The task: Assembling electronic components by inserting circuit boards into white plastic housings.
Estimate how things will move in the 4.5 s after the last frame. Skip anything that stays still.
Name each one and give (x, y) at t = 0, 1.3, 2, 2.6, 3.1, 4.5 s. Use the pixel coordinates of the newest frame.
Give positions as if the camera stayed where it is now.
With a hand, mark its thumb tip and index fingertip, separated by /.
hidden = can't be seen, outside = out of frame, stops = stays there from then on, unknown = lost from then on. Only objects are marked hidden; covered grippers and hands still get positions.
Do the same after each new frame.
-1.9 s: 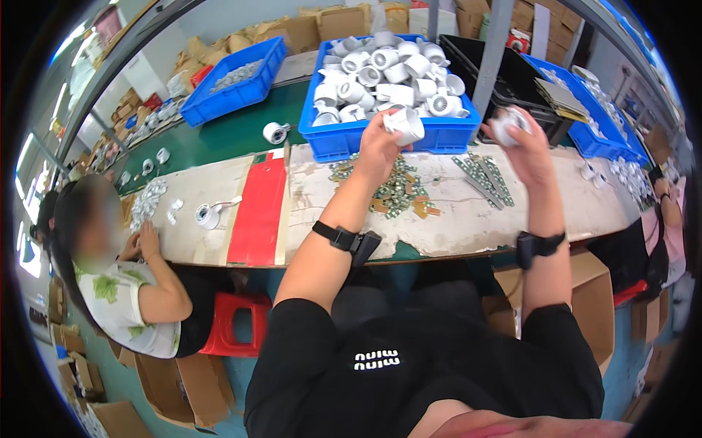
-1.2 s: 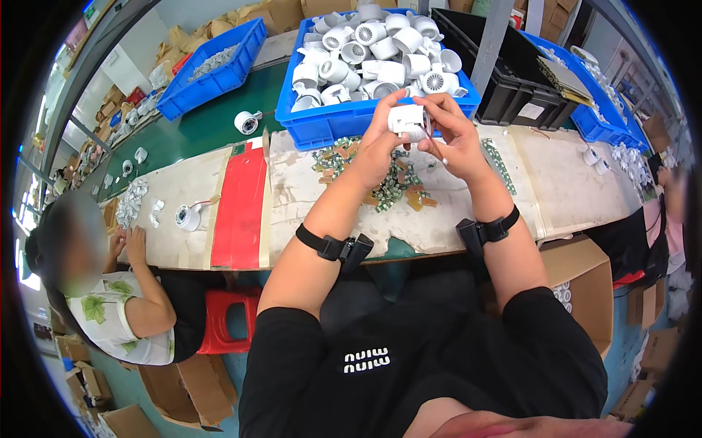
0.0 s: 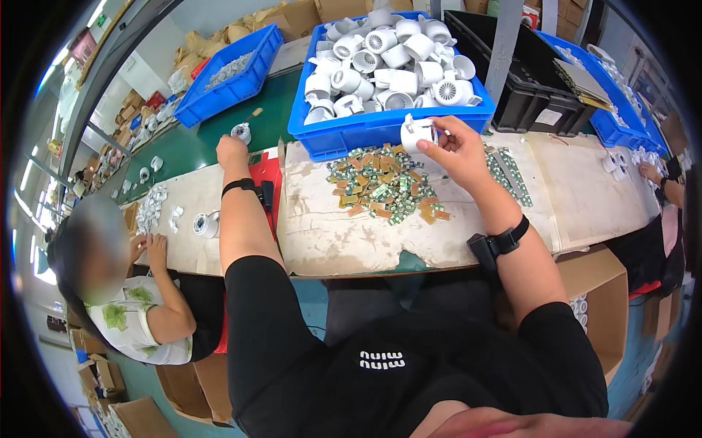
white plastic fan housing: (240, 134) (149, 176) stops
white plastic fan housing: (417, 135) (390, 180) hidden hidden (264, 107) (254, 155)
small green circuit board: hidden hidden (419, 153) (414, 155) (238, 75) hidden
left hand: (235, 135)/(231, 139) (397, 123)/(401, 121) (412, 151)/(411, 150) (405, 146)/(404, 149) (238, 81)/(242, 85) (384, 137)/(383, 104)
right hand: (419, 145)/(427, 125) (424, 142)/(432, 144) (423, 145)/(421, 142) (417, 148)/(415, 145) (421, 143)/(416, 145) (562, 153)/(561, 127)

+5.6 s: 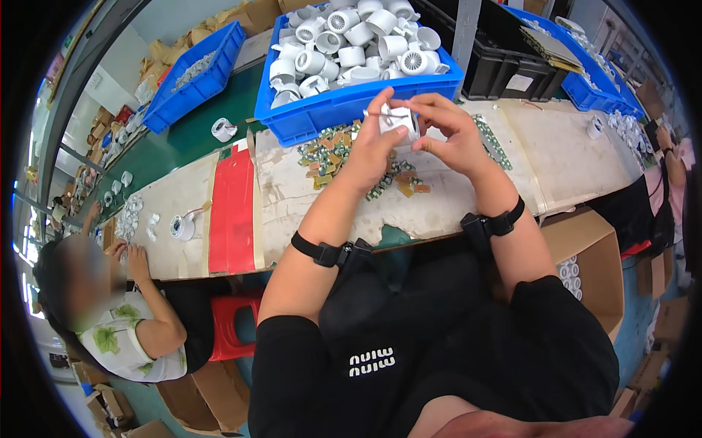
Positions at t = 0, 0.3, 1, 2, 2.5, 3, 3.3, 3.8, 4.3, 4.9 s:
white plastic fan housing: (397, 124) (393, 141) (380, 147) (385, 143) (373, 141) (358, 138) (348, 136) hidden hidden hidden
left hand: (403, 131)/(393, 93) (375, 109)/(392, 87) (366, 104)/(374, 98) (406, 136)/(406, 136) (406, 135)/(404, 137) (412, 134)/(408, 141) (327, 101)/(330, 106) (266, 91)/(262, 93) (302, 58)/(292, 48) (314, 64)/(289, 45)
right hand: (412, 148)/(406, 105) (408, 143)/(398, 120) (414, 130)/(419, 129) (416, 124)/(419, 129) (418, 124)/(427, 133) (426, 124)/(432, 132) (451, 101)/(433, 107) (424, 120)/(425, 125) (419, 125)/(422, 127) (587, 126)/(605, 115)

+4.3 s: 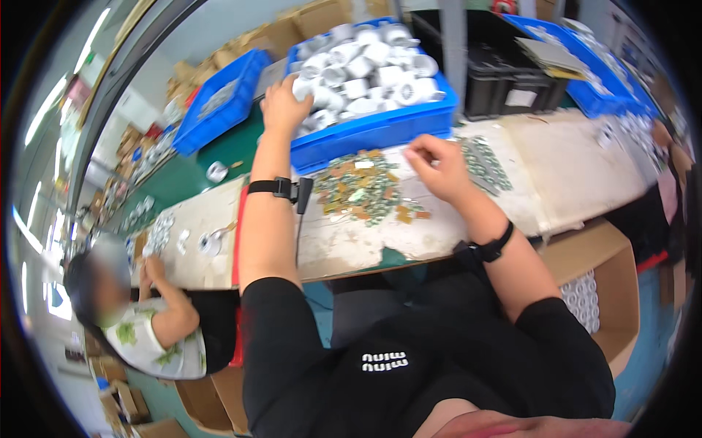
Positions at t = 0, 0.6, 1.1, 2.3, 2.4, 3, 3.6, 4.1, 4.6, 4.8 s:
white plastic fan housing: (301, 90) (307, 88) (339, 158) (351, 143) (351, 142) (355, 156) (355, 180) (358, 186) (348, 172) hidden
white round motor insert with wire: hidden (606, 127) (591, 124) (369, 133) (368, 137) hidden hidden hidden hidden hidden
small green circuit board: hidden hidden hidden hidden hidden hidden (384, 173) (377, 153) (366, 144) (366, 148)
left hand: (305, 94)/(296, 83) (312, 103)/(288, 86) (352, 168)/(312, 135) (361, 143)/(352, 125) (361, 143)/(352, 125) (362, 155)/(349, 132) (339, 139)/(345, 139) (354, 146)/(358, 147) (361, 154)/(361, 152) (363, 156)/(363, 153)
right hand: (410, 154)/(413, 155) (594, 130)/(612, 116) (590, 129)/(594, 120) (365, 153)/(355, 118) (370, 151)/(356, 123) (378, 160)/(365, 130) (393, 183)/(403, 178) (386, 156)/(384, 152) (375, 148)/(371, 140) (374, 154)/(373, 147)

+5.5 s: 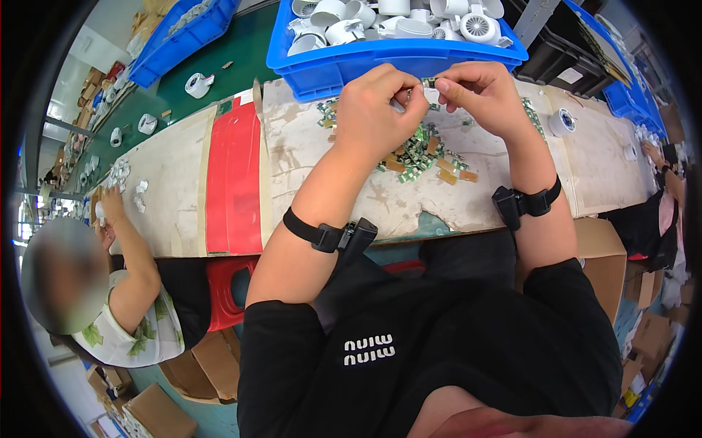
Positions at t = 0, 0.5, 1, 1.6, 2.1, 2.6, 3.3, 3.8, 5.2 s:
white plastic fan housing: hidden hidden (220, 72) (251, 67) (243, 75) (190, 87) stops
white plastic fan housing: hidden hidden hidden hidden hidden hidden (333, 14) (413, 83) (399, 90)
white round motor insert with wire: (562, 122) (562, 122) (562, 122) (562, 122) (562, 122) (543, 98) (472, 36) (443, 81) hidden
small green circuit board: (429, 82) (417, 81) (161, 26) (218, 55) stops
left hand: (418, 89)/(415, 88) (413, 85)/(413, 86) (212, 38)/(217, 42) (261, 67)/(250, 50) (249, 77)/(240, 63) (274, 31)/(257, 19) (342, 8)/(332, 6) (392, 57)/(388, 52) (380, 39)/(398, 30)
right hand: (437, 86)/(433, 86) (431, 87)/(423, 84) (437, 86)/(440, 86) (434, 87)/(439, 91) (430, 86)/(435, 89) (543, 101)/(561, 80) (470, 64)/(471, 19) (437, 105)/(427, 54) (433, 99)/(432, 90)

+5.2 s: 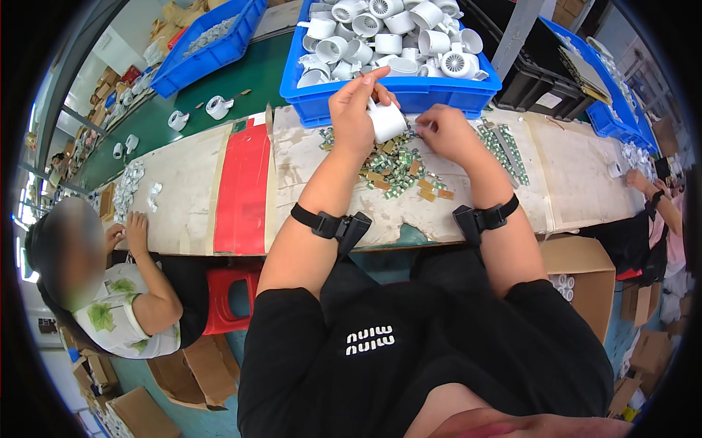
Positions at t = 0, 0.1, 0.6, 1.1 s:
white plastic fan housing: (386, 122) (387, 122) (398, 130) hidden
small green circuit board: hidden (415, 134) (441, 95) (427, 96)
left hand: (371, 79)/(387, 71) (371, 78)/(386, 70) (395, 87)/(401, 90) (415, 106)/(415, 102)
right hand: (419, 129)/(418, 121) (420, 136)/(419, 129) (437, 100)/(436, 97) (433, 95)/(430, 96)

